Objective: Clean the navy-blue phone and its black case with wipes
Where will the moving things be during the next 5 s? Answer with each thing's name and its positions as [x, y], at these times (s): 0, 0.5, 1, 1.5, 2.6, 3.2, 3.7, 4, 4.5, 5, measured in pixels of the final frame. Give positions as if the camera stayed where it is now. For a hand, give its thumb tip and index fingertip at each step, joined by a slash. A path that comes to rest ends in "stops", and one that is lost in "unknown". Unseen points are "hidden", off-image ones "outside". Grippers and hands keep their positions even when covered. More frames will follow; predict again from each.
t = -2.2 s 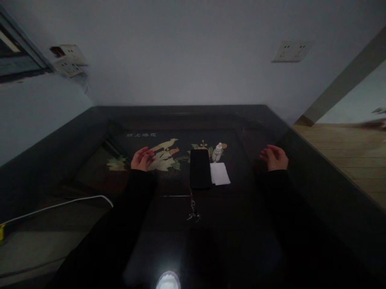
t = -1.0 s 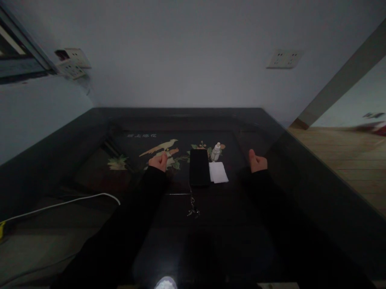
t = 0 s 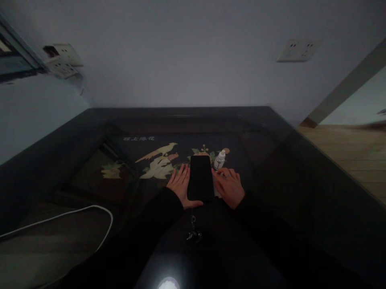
navy-blue phone: [201, 177] [201, 177] [201, 177] [201, 177] [201, 177] [200, 176] [191, 182] [192, 180] [214, 196] [215, 197]
black phone case with charm: [201, 177] [201, 177] [201, 177] [201, 177] [201, 177] [200, 176] [191, 182] [192, 180] [214, 196] [215, 197]
left hand: [201, 205]/[189, 168] [201, 203]/[189, 168] [200, 203]/[189, 168] [200, 203]/[189, 169] [199, 203]/[189, 169] [190, 166]/[188, 155] [183, 157]/[183, 161] [170, 168]/[174, 169] [187, 193]/[186, 181] [188, 204]/[188, 182]
right hand: [217, 181]/[211, 171] [216, 181]/[211, 170] [214, 180]/[211, 171] [212, 182]/[211, 171] [211, 183]/[210, 172] [211, 198]/[212, 192] [209, 202]/[214, 197] [217, 194]/[217, 182] [238, 186]/[232, 176] [235, 188]/[232, 179]

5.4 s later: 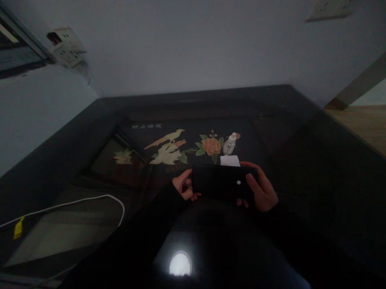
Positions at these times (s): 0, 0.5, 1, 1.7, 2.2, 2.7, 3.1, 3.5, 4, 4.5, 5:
navy-blue phone: [223, 182] [224, 183] [225, 181] [222, 187] [222, 189] stops
black phone case with charm: [223, 182] [224, 183] [225, 181] [222, 187] [222, 189] stops
left hand: [196, 189]/[197, 170] [195, 189]/[197, 172] [195, 186]/[197, 172] [190, 178]/[196, 173] [190, 181]/[194, 176] [191, 176]/[194, 177] [189, 176]/[193, 175] [187, 172]/[189, 170] [183, 169]/[182, 172] [187, 181]/[190, 181] [185, 189]/[193, 181]
right hand: [246, 172]/[241, 164] [247, 172]/[244, 172] [249, 171]/[243, 172] [242, 175]/[240, 174] [241, 176]/[238, 177] [242, 175]/[240, 176] [243, 175]/[240, 176] [243, 176]/[239, 177] [242, 176]/[239, 178] [242, 177]/[239, 178] [240, 179]/[236, 179]

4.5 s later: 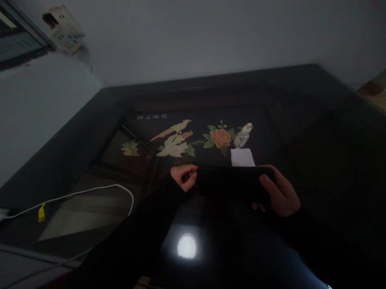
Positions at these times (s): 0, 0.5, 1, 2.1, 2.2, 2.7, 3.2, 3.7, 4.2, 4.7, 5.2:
navy-blue phone: [235, 185] [235, 187] [234, 187] [239, 191] [239, 191] [236, 194] [237, 179] [233, 180] [241, 186] [233, 183] [194, 169]
black phone case with charm: [235, 185] [234, 187] [233, 187] [238, 191] [238, 191] [237, 194] [235, 181] [228, 182] [231, 182] [239, 182] [221, 166]
left hand: [196, 175]/[199, 175] [194, 183]/[203, 175] [192, 186]/[203, 179] [196, 188]/[203, 184] [197, 189]/[204, 185] [203, 189]/[204, 189] [208, 201]/[206, 159] [201, 195]/[202, 159] [219, 216]/[216, 166] [192, 169]/[191, 151] [185, 150]/[177, 139]
right hand: [259, 173]/[254, 173] [257, 175]/[251, 175] [256, 176]/[250, 174] [263, 178]/[257, 177] [263, 178]/[257, 177] [262, 175]/[254, 174] [263, 167]/[254, 170] [257, 171]/[252, 173] [253, 176]/[246, 173] [258, 184]/[250, 168] [226, 188]/[229, 182]

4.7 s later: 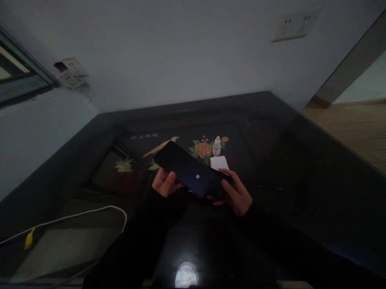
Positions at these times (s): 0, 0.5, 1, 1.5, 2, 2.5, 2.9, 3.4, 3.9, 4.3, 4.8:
black phone case with charm: [215, 183] [202, 173] [200, 170] [202, 169] [212, 177] stops
left hand: [174, 173]/[174, 161] [172, 162]/[165, 153] unknown
right hand: [221, 179]/[220, 170] [204, 189]/[207, 184] [205, 189]/[205, 187] [208, 189]/[209, 188] [232, 169]/[234, 170] [231, 144]/[232, 144] [213, 139]/[221, 140] [216, 143]/[215, 139] [215, 142]/[215, 139] [215, 140]/[216, 138] [215, 138]/[215, 138]

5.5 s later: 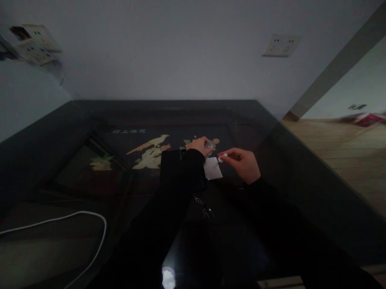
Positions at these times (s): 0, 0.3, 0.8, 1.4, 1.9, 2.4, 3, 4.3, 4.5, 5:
black phone case with charm: [202, 177] [202, 177] [202, 177] [202, 177] [202, 177] [202, 177] [202, 177] [195, 175] [190, 175] [191, 176]
white wipe: [213, 169] [213, 169] [213, 169] [213, 169] [213, 169] [213, 169] [213, 169] [223, 174] [222, 172] [234, 166]
white dropper cap: [223, 157] [226, 152] [217, 130] [209, 138] stops
left hand: [214, 149]/[208, 145] [214, 150]/[208, 145] [214, 150]/[208, 145] [214, 149]/[208, 144] [213, 149]/[208, 144] [214, 150]/[208, 141] [215, 150]/[210, 138] [188, 168]/[184, 169] [185, 167]/[182, 168] [181, 170]/[187, 166]
right hand: [220, 158]/[221, 158] [225, 151]/[224, 150] [216, 129]/[216, 129] [207, 140]/[208, 141] [207, 138]/[210, 139] [209, 139]/[209, 140] [219, 149]/[221, 151] [224, 179]/[221, 176] [223, 175]/[221, 172] [226, 166]/[226, 164]

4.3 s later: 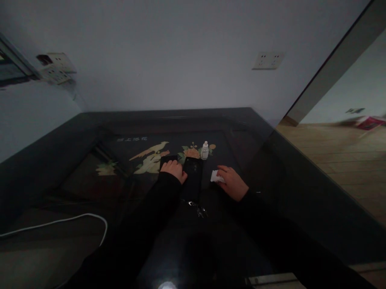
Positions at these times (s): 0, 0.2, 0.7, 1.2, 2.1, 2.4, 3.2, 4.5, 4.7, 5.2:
black phone case with charm: [192, 178] [187, 178] [187, 179] [190, 181] [191, 183] [192, 182] [189, 181] [180, 172] [185, 176] [179, 173]
white wipe: [217, 176] [216, 174] [225, 168] [183, 161] [185, 165] [186, 161] [184, 170] [189, 188] [183, 171] [191, 190]
left hand: [184, 172]/[181, 173] [182, 170]/[179, 171] [177, 173]/[183, 170] [180, 175]/[181, 166] [181, 180]/[184, 168] [182, 182]/[184, 168] [183, 183]/[180, 168] [174, 177]/[173, 163] [181, 182]/[182, 168] [176, 182]/[184, 175]
right hand: [218, 181]/[215, 178] [218, 178]/[215, 175] [218, 168]/[218, 167] [178, 161]/[179, 158] [179, 166]/[181, 164] [180, 164]/[182, 161] [178, 172]/[180, 171] [184, 191]/[185, 190] [179, 176]/[180, 174] [186, 193]/[186, 192]

